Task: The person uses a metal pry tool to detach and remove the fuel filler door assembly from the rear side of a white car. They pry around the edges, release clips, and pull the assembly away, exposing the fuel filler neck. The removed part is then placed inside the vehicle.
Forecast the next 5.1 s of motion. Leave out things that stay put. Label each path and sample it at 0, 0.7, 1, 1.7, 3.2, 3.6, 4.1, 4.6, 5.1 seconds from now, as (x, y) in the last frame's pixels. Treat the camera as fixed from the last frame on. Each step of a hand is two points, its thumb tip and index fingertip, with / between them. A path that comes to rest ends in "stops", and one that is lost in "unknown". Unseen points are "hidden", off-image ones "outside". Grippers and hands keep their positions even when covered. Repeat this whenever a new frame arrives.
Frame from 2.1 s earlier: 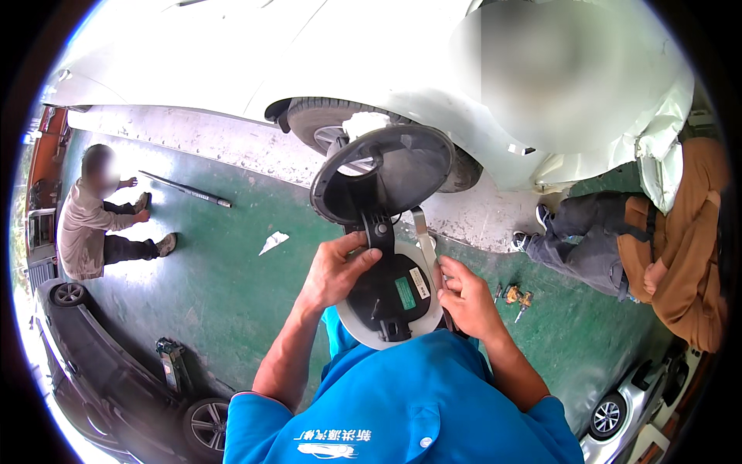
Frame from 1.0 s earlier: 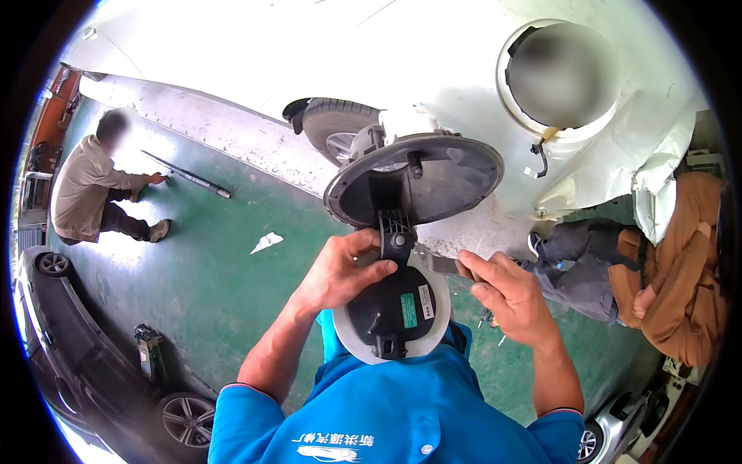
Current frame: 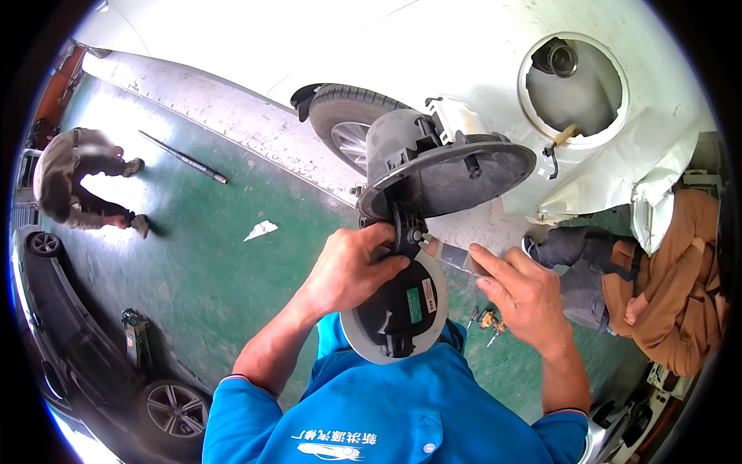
fuel filler door assembly: (412, 223) (410, 221) (411, 221) (426, 224) (434, 223) (434, 227) (437, 232) (442, 235) (426, 234)
forked metal pry tool: (466, 261) (459, 251) (458, 246) (450, 245) (464, 254) (455, 269) (459, 270) (464, 270) (531, 247)
left hand: (399, 264)/(396, 250) (400, 261)/(391, 248) (402, 259)/(387, 247) (407, 262)/(390, 251) (432, 262)/(394, 261) (416, 268)/(398, 257) (416, 268)/(402, 260) (423, 270)/(409, 260) (414, 263)/(399, 256)
right hand: (483, 285)/(476, 249) (476, 270)/(471, 240) (473, 265)/(467, 234) (446, 259)/(462, 248) (463, 270)/(472, 254) (441, 263)/(440, 239) (447, 259)/(443, 243) (451, 262)/(453, 245) (493, 250)/(498, 233)

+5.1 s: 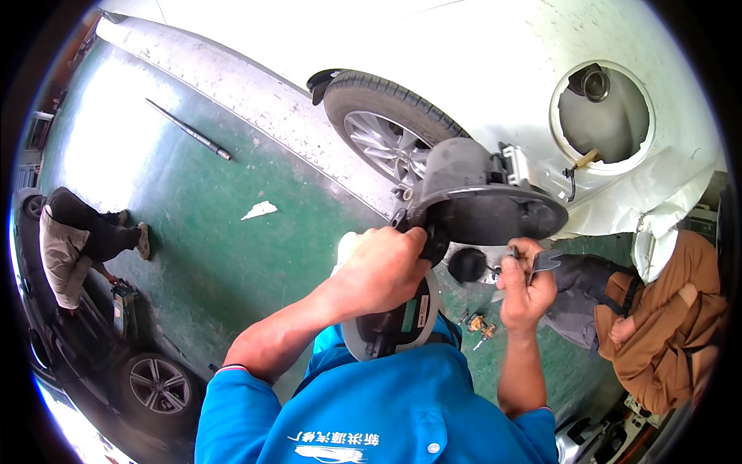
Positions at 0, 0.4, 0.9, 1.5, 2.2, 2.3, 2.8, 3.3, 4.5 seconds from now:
fuel filler door assembly: (438, 238) (424, 237) (416, 232) (397, 230) (397, 228) (397, 228) (401, 230) (398, 229) (343, 218)
forked metal pry tool: (540, 264) (513, 273) (511, 284) (540, 296) (540, 303) (539, 302) (528, 296) (520, 295) (516, 294)
black fuel cap with tether: (467, 266) (447, 257) (454, 257) (508, 267) (512, 266) (515, 267) (485, 266) (477, 266) (472, 256)
left hand: (422, 266)/(408, 257) (410, 259)/(393, 252) (406, 256)/(388, 250) (390, 248)/(387, 243) (387, 247)/(382, 244) (388, 247)/(384, 243) (393, 246)/(390, 243) (394, 237)/(372, 247) (343, 229)/(347, 230)
right hand: (502, 262)/(509, 246) (480, 280)/(489, 258) (477, 289)/(487, 268) (541, 297)/(541, 271) (561, 292)/(553, 266) (558, 290)/(551, 268) (526, 296)/(526, 270) (492, 300)/(504, 280) (514, 275)/(512, 251)

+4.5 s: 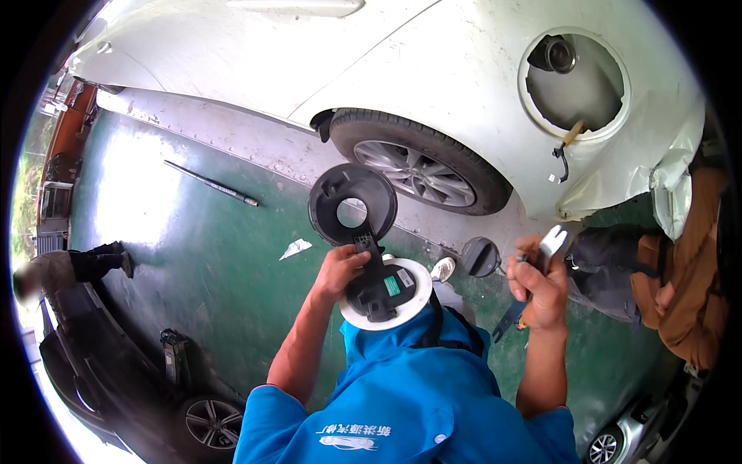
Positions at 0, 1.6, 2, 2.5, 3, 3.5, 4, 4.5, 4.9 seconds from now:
fuel filler door assembly: (366, 244) hidden hidden hidden hidden hidden hidden (453, 293) (435, 276)
white rear car door: (261, 46) (222, 14) (225, 23) (233, 20) (224, 23) (232, 17) (225, 16) (227, 9) (80, 146)
left hand: (367, 253)/(372, 253) (424, 18)/outside (430, 13)/outside (434, 15)/outside (423, 15)/outside (425, 16)/outside (404, 38)/(378, 6) (198, 159)/(188, 137) (103, 288)/(96, 277)
right hand: (522, 266)/(518, 243) (492, 223)/(497, 215) (380, 8)/(388, 3) outside outside outside (484, 227)/(491, 213) (471, 302)/(474, 288) (461, 293)/(463, 278)

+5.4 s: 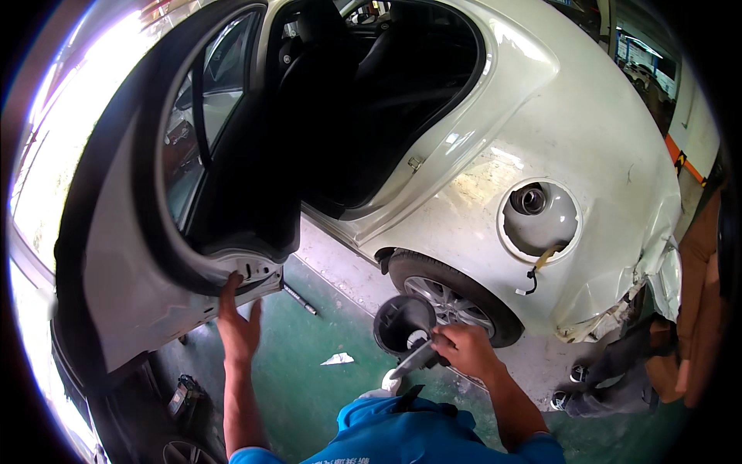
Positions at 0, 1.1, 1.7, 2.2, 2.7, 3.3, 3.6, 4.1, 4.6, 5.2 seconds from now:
fuel filler door assembly: (409, 339) (346, 60) (392, 99) (379, 111) (379, 111) (379, 111) (379, 111) (379, 111) hidden hidden
forked metal pry tool: hidden hidden hidden (382, 107) (288, 163) (425, 295) (459, 302) (444, 333) (461, 370) (482, 352)
black fuel cap with tether: hidden (368, 76) hidden hidden (397, 140) (397, 140) (400, 163) (407, 218) (415, 301) (501, 405)
white rear car door: (191, 197) (224, 172) stops
left hand: (259, 305)/(248, 293) (165, 324)/(162, 326) (187, 273)/(184, 277) (197, 258)/(195, 263) (188, 282)/(187, 287) (360, 195)/(348, 192) (373, 194)/(363, 195) (348, 197)/(337, 196) (381, 323)/(371, 302) (455, 413)/(477, 389)
right hand: (434, 346)/(436, 333) (368, 43)/(375, 36) (389, 94)/(391, 96) (364, 103)/(365, 103) (282, 162)/(284, 166) (413, 302)/(417, 300) (440, 305)/(444, 305) (434, 329)/(437, 324) (450, 368)/(452, 360) (475, 358)/(471, 349)

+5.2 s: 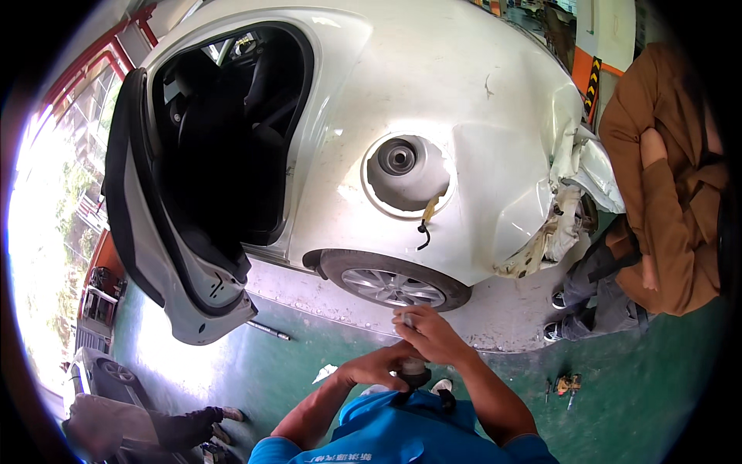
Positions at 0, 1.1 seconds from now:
forked metal pry tool: (408, 321) (375, 320)
black fuel cap with tether: (413, 371) (397, 323)
left hand: (405, 388)/(422, 358) (390, 330)/(406, 323)
right hand: (401, 329)/(396, 322) (411, 340)/(408, 325)

